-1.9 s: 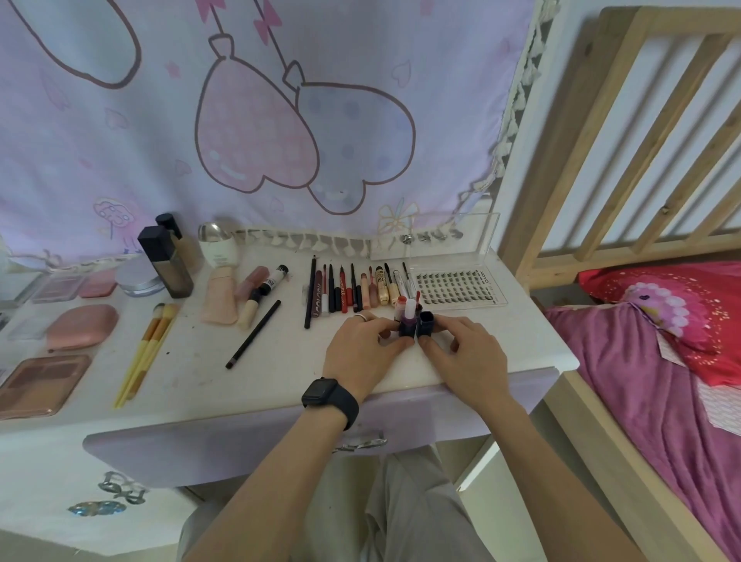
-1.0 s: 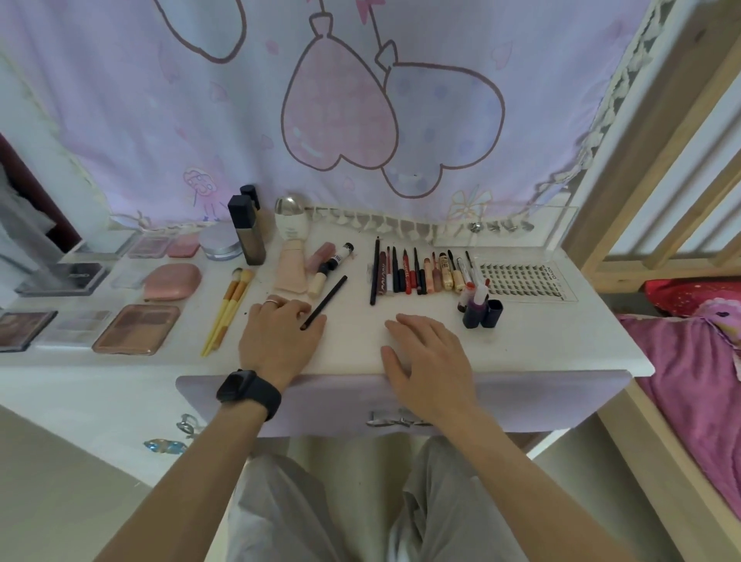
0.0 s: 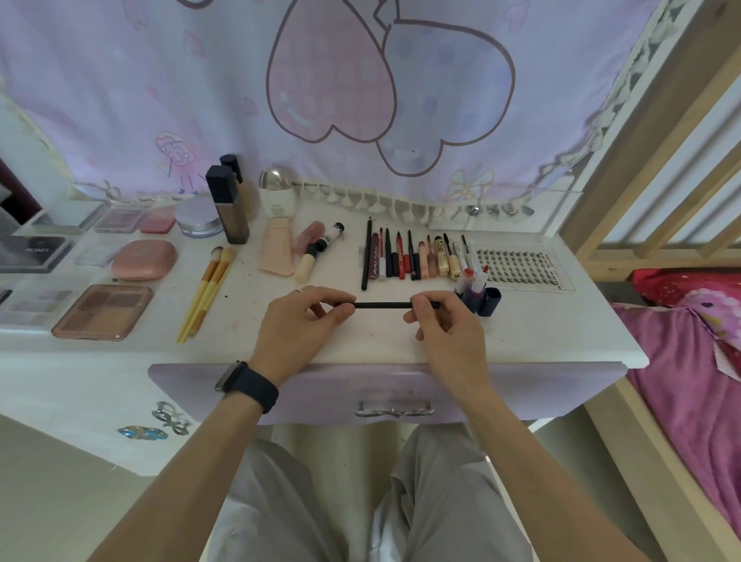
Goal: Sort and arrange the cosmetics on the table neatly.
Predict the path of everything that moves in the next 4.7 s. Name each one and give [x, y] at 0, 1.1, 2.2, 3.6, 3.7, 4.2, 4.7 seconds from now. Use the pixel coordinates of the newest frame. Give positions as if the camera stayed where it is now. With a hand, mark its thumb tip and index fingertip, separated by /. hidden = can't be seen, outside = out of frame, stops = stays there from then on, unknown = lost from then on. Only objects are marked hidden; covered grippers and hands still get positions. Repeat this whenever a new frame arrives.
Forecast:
black eyeliner pencil: [370, 305] [367, 307] [361, 308] [334, 260] [336, 257] [351, 247] [357, 244]
black eyeliner cap: [421, 305] [418, 306] [416, 313] [413, 303] [407, 302] stops
left hand: [348, 305]/[354, 301] [343, 298]/[347, 305] [338, 285]/[334, 323] [320, 275]/[334, 275] [330, 268]/[335, 260] [357, 248]/[345, 261] [354, 249]/[354, 257]
right hand: [418, 297]/[413, 300] [416, 295]/[409, 300] [414, 309]/[406, 307] [425, 312]/[413, 296] [420, 309]/[407, 296] stops

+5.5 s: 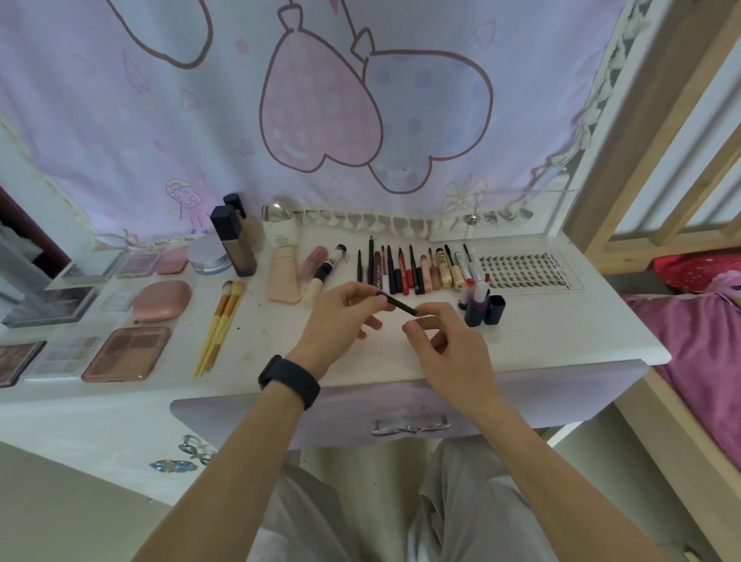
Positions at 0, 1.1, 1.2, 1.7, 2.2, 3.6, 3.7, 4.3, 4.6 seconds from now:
black eyeliner cap: [399, 305] [354, 285] stops
white and black lip tint tube: [326, 268] [326, 268] [326, 268] [326, 268] hidden [372, 326] [360, 328] [381, 334] [386, 338]
black and white lip tint applicator cap: [339, 250] [339, 250] [339, 250] [339, 250] [341, 249] [374, 302] [388, 314] [404, 331] [402, 335]
left hand: [382, 294]/[382, 293] [347, 275]/[337, 271] [348, 276]/[339, 273] [325, 243]/[318, 251] [334, 255]/[320, 266] [374, 309]/[377, 299] [382, 320]/[384, 306] [389, 325]/[391, 331] [379, 315]/[377, 348]
right hand: [409, 322]/[416, 313] [399, 339]/[398, 330] [399, 339]/[398, 329] [399, 338]/[398, 329] [398, 338]/[397, 326] [403, 323]/[396, 328] [409, 314]/[403, 327] [409, 314]/[419, 351] [404, 323]/[414, 352]

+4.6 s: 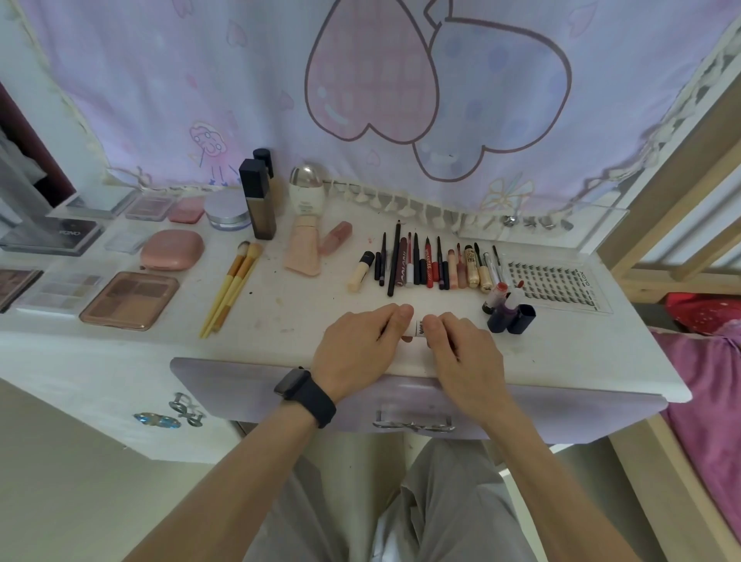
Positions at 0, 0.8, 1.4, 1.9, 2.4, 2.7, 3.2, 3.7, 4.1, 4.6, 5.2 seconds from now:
white and black lip tint tube: [406, 329] [406, 329] [408, 326] [396, 308] [497, 315] [520, 333] [516, 340] stops
black and white lip tint applicator cap: [424, 329] [423, 331] [435, 327] [489, 335] [585, 346] [561, 336] [532, 343] stops
left hand: [407, 305]/[400, 339] [405, 304]/[391, 342] [404, 299]/[410, 336] [379, 282]/[395, 324] [502, 323]/[498, 317] [528, 348]/[522, 331] [527, 353]/[518, 335] [510, 353]/[501, 339] [511, 353]/[502, 336] [377, 306]/[380, 287] [362, 271]/[353, 261]
right hand: [431, 317]/[433, 349] [427, 321]/[421, 332] [428, 332]/[425, 319] [481, 344]/[487, 326] [574, 351]/[582, 340] [556, 342]/[558, 331] [529, 348]/[534, 335] [525, 352]/[533, 338] [524, 353]/[531, 337] [451, 370]/[447, 354] [409, 335]/[412, 317]

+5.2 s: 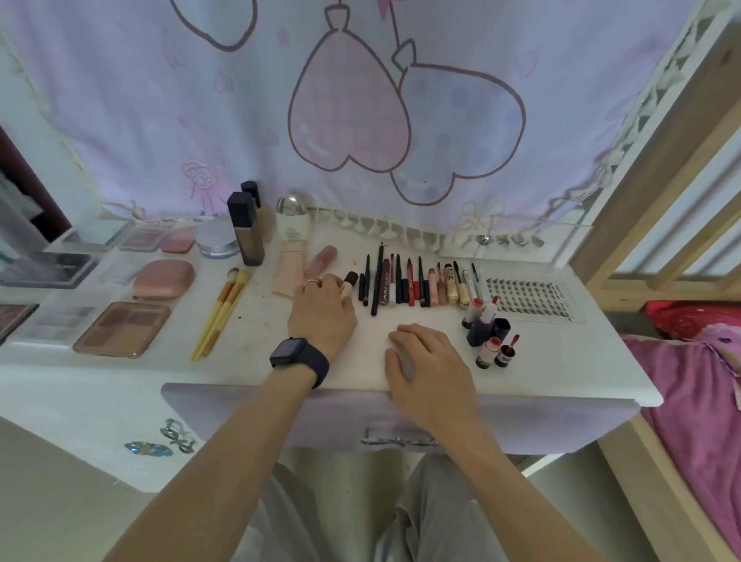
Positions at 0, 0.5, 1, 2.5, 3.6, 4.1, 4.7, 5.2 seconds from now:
beige lip gloss tube: [345, 291] [364, 328] [370, 338] [372, 341] [374, 338] [351, 304] [382, 308] [393, 313]
black lip gloss applicator cap: [351, 278] [386, 327] [386, 339] [391, 341] [398, 337] [426, 316] [439, 318] [432, 320]
left hand: [346, 293]/[337, 283] [357, 327]/[372, 318] [360, 319]/[357, 340] [359, 316]/[348, 357] [357, 319]/[351, 350] [339, 300]/[351, 327] [393, 312]/[389, 312] [400, 319]/[392, 326]
right hand: [392, 353]/[394, 335] [400, 327]/[398, 317] [395, 331]/[391, 340] [388, 341]/[384, 328] [399, 342]/[392, 327] [429, 320]/[421, 307] [435, 318]/[434, 316] [429, 320]/[438, 325]

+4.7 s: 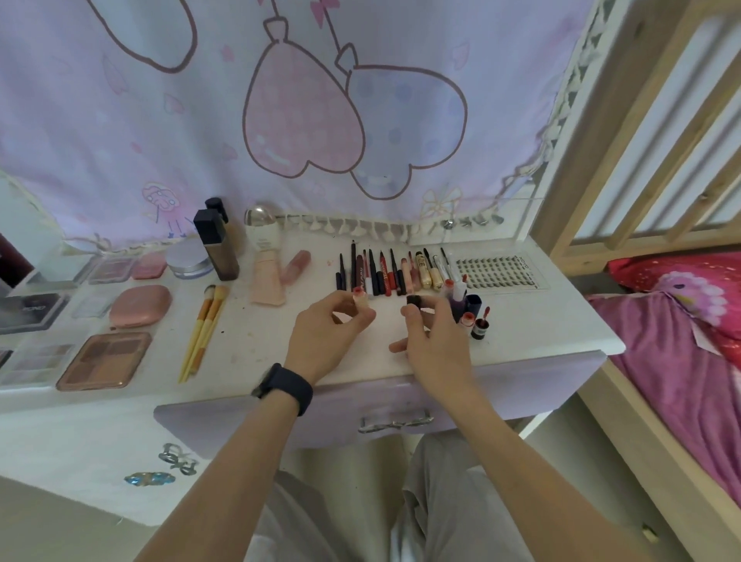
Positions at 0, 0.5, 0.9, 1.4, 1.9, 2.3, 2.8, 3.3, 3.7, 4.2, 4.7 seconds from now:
beige lip gloss tube: [360, 301] [371, 305] [383, 300] [390, 299] [394, 300] [405, 297] stops
dusty pink lip gloss tube: [291, 272] [291, 272] [291, 272] [291, 272] [291, 272] [291, 272] [291, 272] [291, 272] [292, 268] [294, 263] [360, 320]
pink lip gloss applicator cap: [302, 258] [302, 258] [302, 258] [302, 258] [302, 258] [302, 258] [302, 258] [302, 258] [302, 258] [306, 258] [339, 301]
left hand: [371, 304]/[368, 304] [379, 310]/[373, 318] [388, 299]/[383, 309] [395, 300]/[390, 304] [418, 308]/[402, 289] [424, 306]/[412, 305] [426, 309]/[403, 315] [354, 313]/[354, 292] [300, 276]/[294, 254] [294, 254]/[302, 249] [346, 297]/[342, 293]
right hand: [411, 303]/[410, 302] [407, 307]/[417, 311] [413, 305]/[422, 309] [414, 337]/[421, 311] [416, 357]/[411, 343] [417, 357]/[413, 344] [415, 357]/[411, 346] [407, 361]/[400, 353] [347, 351]/[344, 338] [348, 352]/[346, 336] [366, 329]/[365, 316]

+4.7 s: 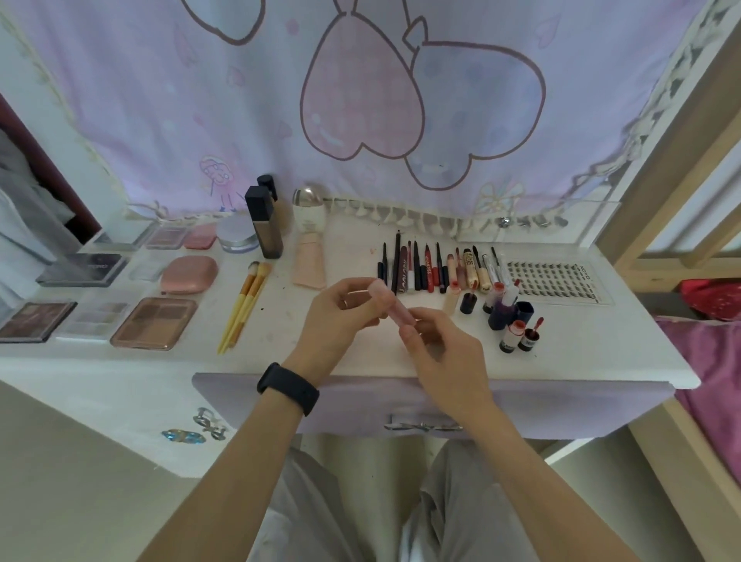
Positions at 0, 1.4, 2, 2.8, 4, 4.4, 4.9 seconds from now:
dusty pink lip gloss tube: [399, 314] [399, 320] [396, 322] [399, 322] [395, 316] [397, 290] [442, 318]
pink lip gloss applicator cap: [380, 292] [418, 318] [413, 323] [416, 324] [472, 314] [486, 320] [487, 338]
left hand: [389, 289]/[384, 284] [387, 290]/[396, 335] [388, 290]/[397, 330] [390, 294]/[401, 329] [387, 291]/[410, 320] [399, 274]/[406, 303] [455, 318]/[450, 320]
right hand: [405, 325]/[405, 310] [419, 311]/[413, 304] [423, 310]/[414, 318] [420, 309]/[410, 316] [467, 322]/[465, 304] [489, 322]/[479, 309] [489, 337]/[486, 331]

